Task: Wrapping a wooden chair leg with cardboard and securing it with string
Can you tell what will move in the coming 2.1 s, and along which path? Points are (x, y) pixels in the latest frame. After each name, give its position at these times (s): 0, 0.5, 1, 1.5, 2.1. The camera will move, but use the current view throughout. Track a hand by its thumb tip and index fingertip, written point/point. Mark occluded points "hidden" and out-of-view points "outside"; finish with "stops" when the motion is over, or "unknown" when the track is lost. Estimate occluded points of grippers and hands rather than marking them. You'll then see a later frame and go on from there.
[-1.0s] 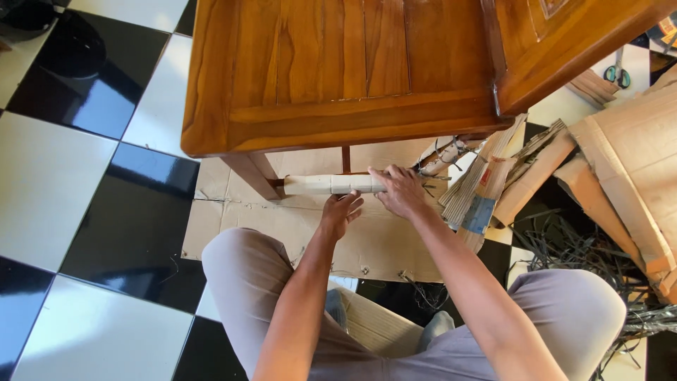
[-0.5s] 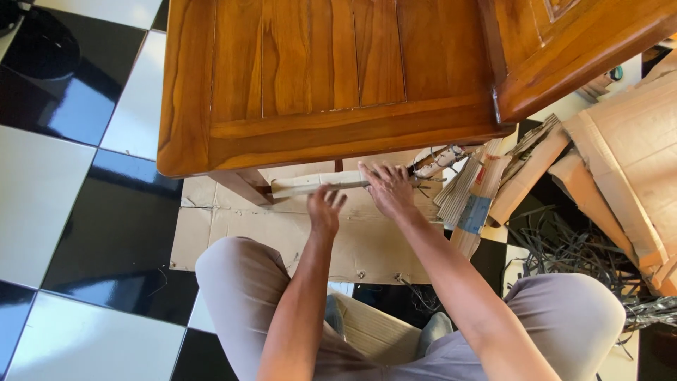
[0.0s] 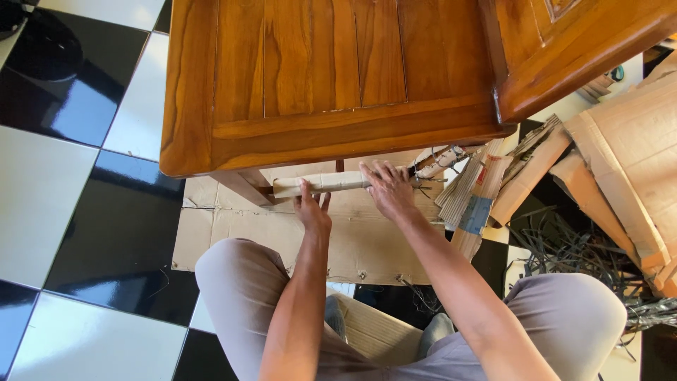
left hand: (302, 179)/(302, 186) (292, 180)/(287, 181) (284, 183)/(291, 184) (278, 184)/(285, 195) (330, 187)/(314, 174)
right hand: (371, 188)/(363, 165) (380, 197)/(371, 176) stops

